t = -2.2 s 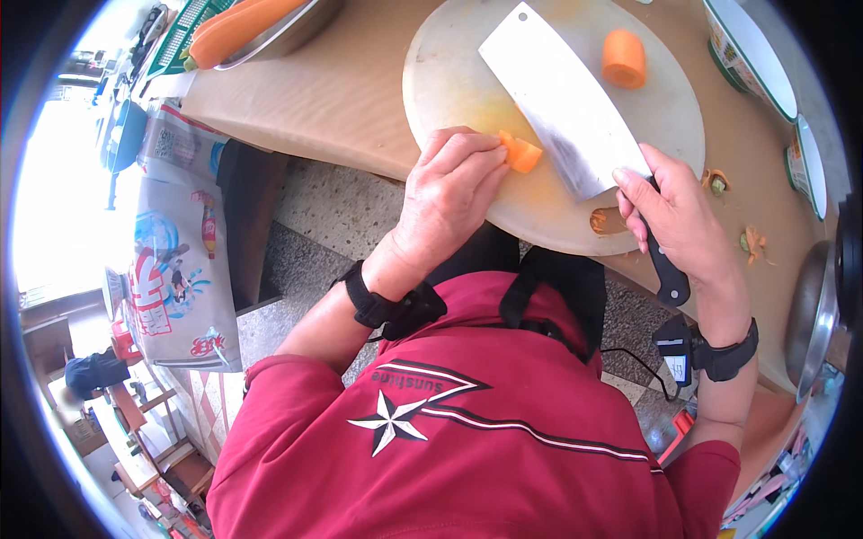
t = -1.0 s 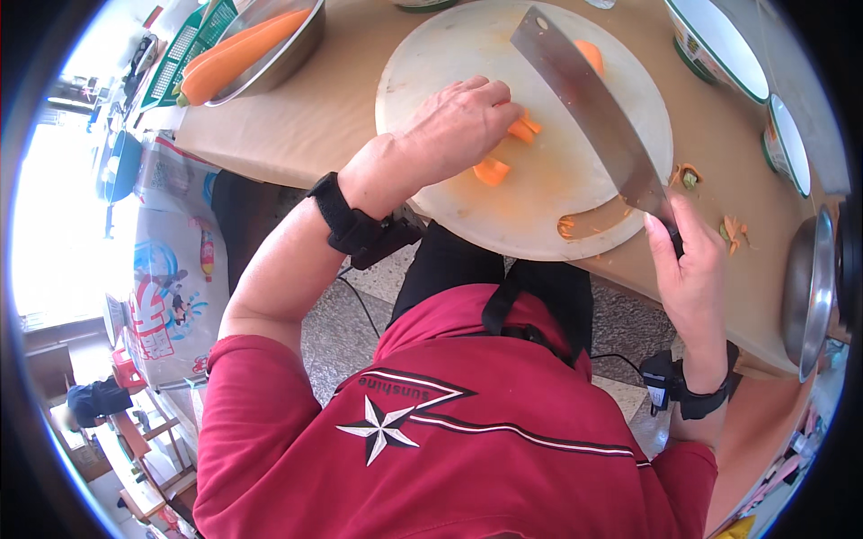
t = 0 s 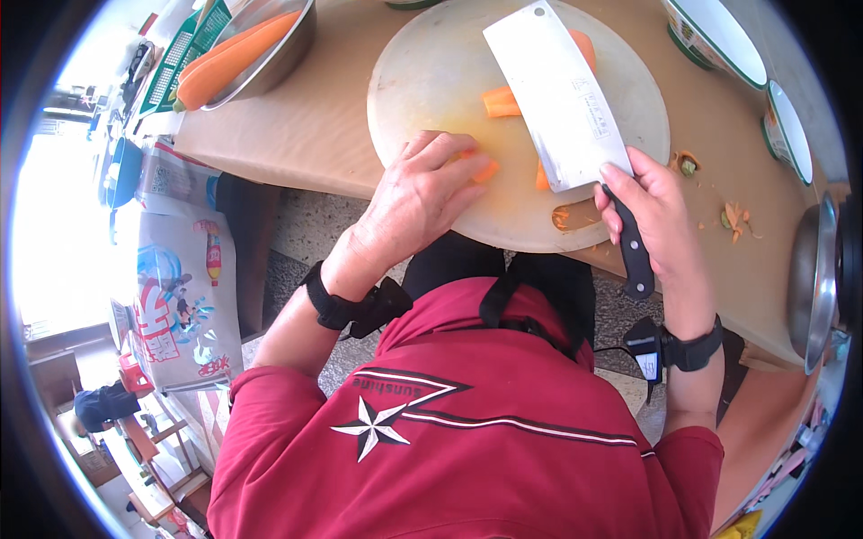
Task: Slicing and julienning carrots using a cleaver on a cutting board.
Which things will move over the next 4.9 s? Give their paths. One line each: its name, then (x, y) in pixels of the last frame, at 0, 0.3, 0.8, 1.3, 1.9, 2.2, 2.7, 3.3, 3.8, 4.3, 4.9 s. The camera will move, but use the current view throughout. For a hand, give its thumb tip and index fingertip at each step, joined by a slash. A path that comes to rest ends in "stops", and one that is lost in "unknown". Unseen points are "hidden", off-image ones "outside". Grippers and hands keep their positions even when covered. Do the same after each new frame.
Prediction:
steel cleaver with black handle: (577, 135) (593, 113) (613, 159) (622, 168) (619, 172) (618, 172) (603, 174) (563, 194) (550, 184) (551, 180) (535, 193)
flat carrot slices: (480, 167) (505, 172) (507, 174) (509, 176) (509, 176) (509, 176) (503, 174) (511, 173) (508, 172) (512, 177) hidden
narrow carrot wedge: (542, 177) (542, 177) (542, 177) (530, 165) (532, 154) (503, 150) hidden hidden hidden hidden hidden
left hand: (477, 190)/(488, 163) (502, 193)/(514, 169) (496, 193)/(515, 174) (511, 159)/(518, 150) (522, 154)/(523, 141) (489, 149)/(494, 144) (493, 180)/(506, 163) (483, 199)/(508, 174) (475, 203)/(503, 179) (477, 211)/(509, 179) (481, 216)/(494, 190)
right hand: (606, 167)/(596, 174) (618, 151)/(606, 160) (643, 217)/(639, 226) (648, 237)/(639, 234) (647, 241)/(639, 235) (648, 243)/(640, 239) (637, 264)/(636, 247) (622, 272)/(621, 238) (615, 261)/(611, 226) (629, 257)/(621, 226) (631, 264)/(614, 219)

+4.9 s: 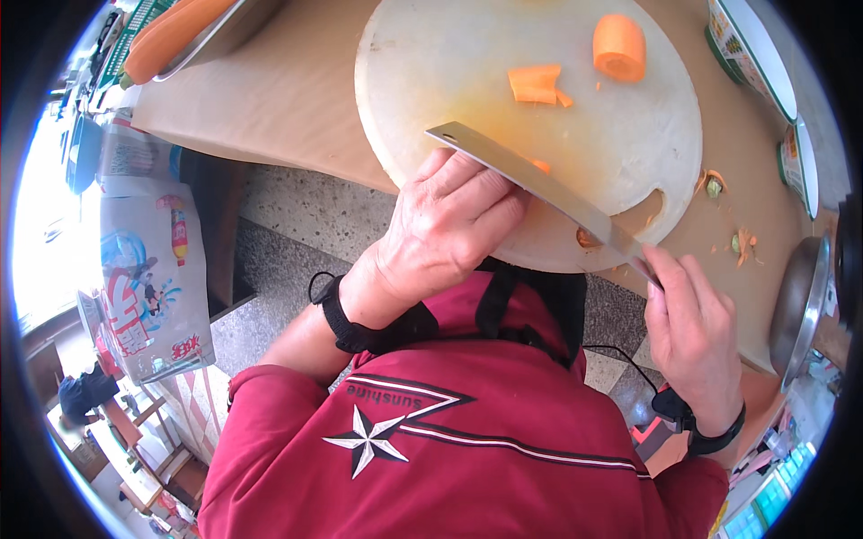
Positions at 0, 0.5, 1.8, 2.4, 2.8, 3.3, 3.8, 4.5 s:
steel cleaver with black handle: (560, 199) (556, 198) (546, 190) (481, 149) (556, 188) (513, 177) (547, 164) (468, 146)
left hand: (496, 221)/(515, 194) (500, 232)/(519, 205) (496, 223)/(520, 191) (499, 216)/(527, 187) (498, 214)/(526, 183) (494, 223)/(517, 191) (498, 216)/(530, 182) (494, 216)/(520, 189)
right hand: (653, 294)/(649, 248) (655, 283)/(650, 236) (643, 282)/(643, 247) (589, 231)/(597, 221) (638, 281)/(647, 264) (615, 267)/(618, 248) (631, 261)/(643, 253) (575, 240)/(588, 233)

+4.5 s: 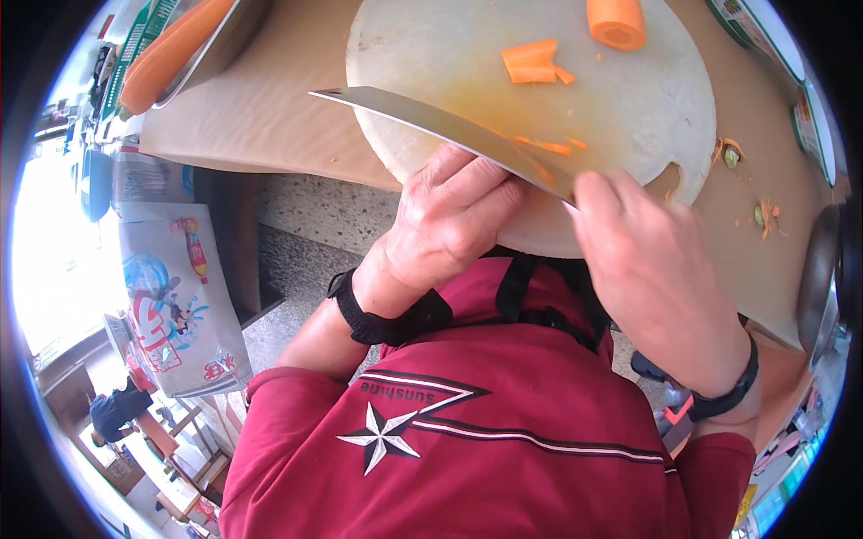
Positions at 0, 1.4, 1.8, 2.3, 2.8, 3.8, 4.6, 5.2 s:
steel cleaver with black handle: (465, 135) (554, 147) (587, 146) (604, 143) (616, 166) (650, 240) (602, 178) (581, 181)
flat carrot slices: hidden (541, 169) (541, 151) (534, 142) (518, 134) (526, 141) (523, 158) (519, 157)
left hand: (501, 203)/(525, 173) (500, 196)/(531, 167) (498, 168)/(531, 147) (508, 150)/(524, 136) (486, 154)/(500, 142) (487, 148)/(516, 131) (484, 173)/(508, 150) (510, 186)/(518, 160)
right hand: (586, 222)/(600, 213) (628, 231)/(644, 233) (659, 228)/(681, 239) (677, 240)/(689, 245) (683, 257)/(700, 268) (711, 311)/(725, 317) (678, 272)/(696, 277) (664, 280)/(670, 264)

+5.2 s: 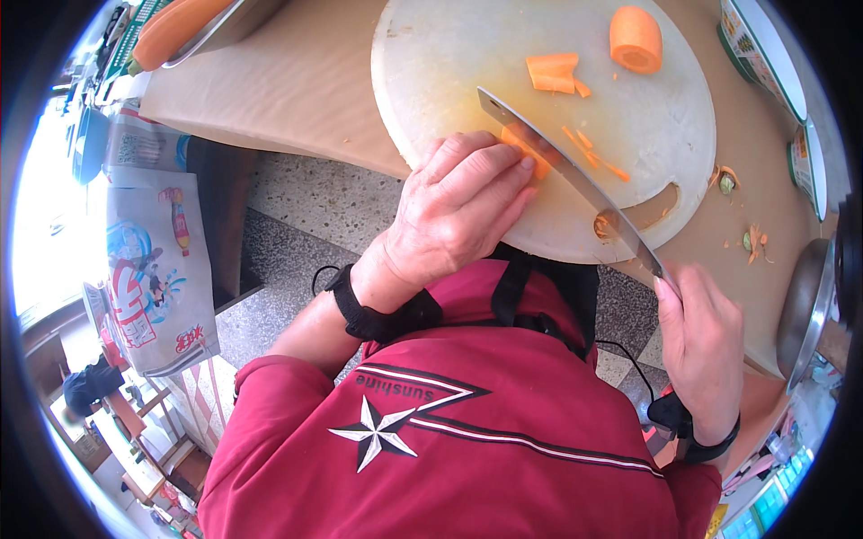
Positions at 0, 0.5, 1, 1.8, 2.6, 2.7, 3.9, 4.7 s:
steel cleaver with black handle: (587, 189) (569, 200) (556, 204) (514, 175) (544, 179) (545, 179) (585, 145) (556, 188)
left hand: (517, 187)/(530, 162) (514, 185)/(530, 166) (501, 194)/(523, 174) (496, 193)/(520, 173) (516, 179)/(529, 164) (517, 179)/(529, 163) (524, 171)/(531, 158) (514, 178)/(527, 165)
right hand: (658, 289)/(664, 275) (649, 310)/(655, 285) (638, 314)/(642, 288) (604, 281)/(613, 265) (628, 287)/(638, 278) (628, 288)/(638, 278) (650, 246)/(661, 255) (634, 300)/(643, 295)

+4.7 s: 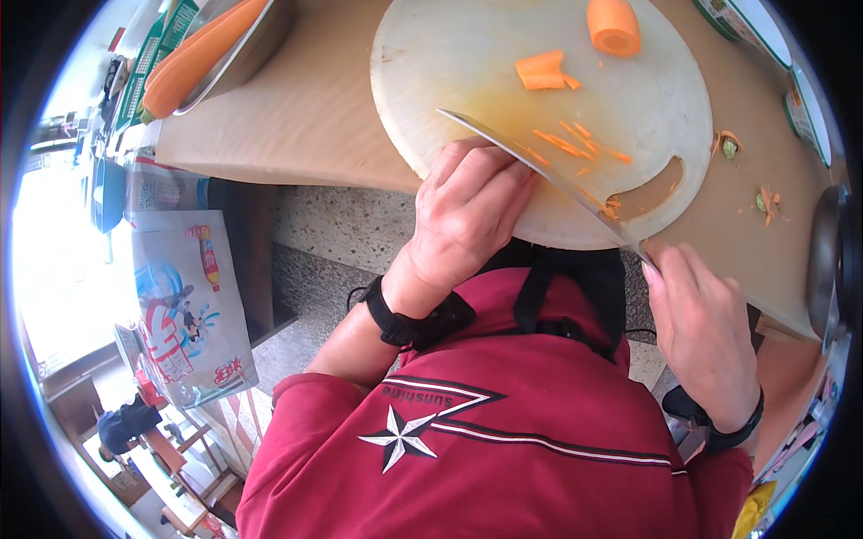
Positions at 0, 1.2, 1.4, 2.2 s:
steel cleaver with black handle: (560, 182) (568, 155) (574, 159) (567, 183)
right hand: (651, 279)/(659, 271) (654, 249)/(666, 249) (657, 254)/(670, 253) (649, 285)/(660, 274)

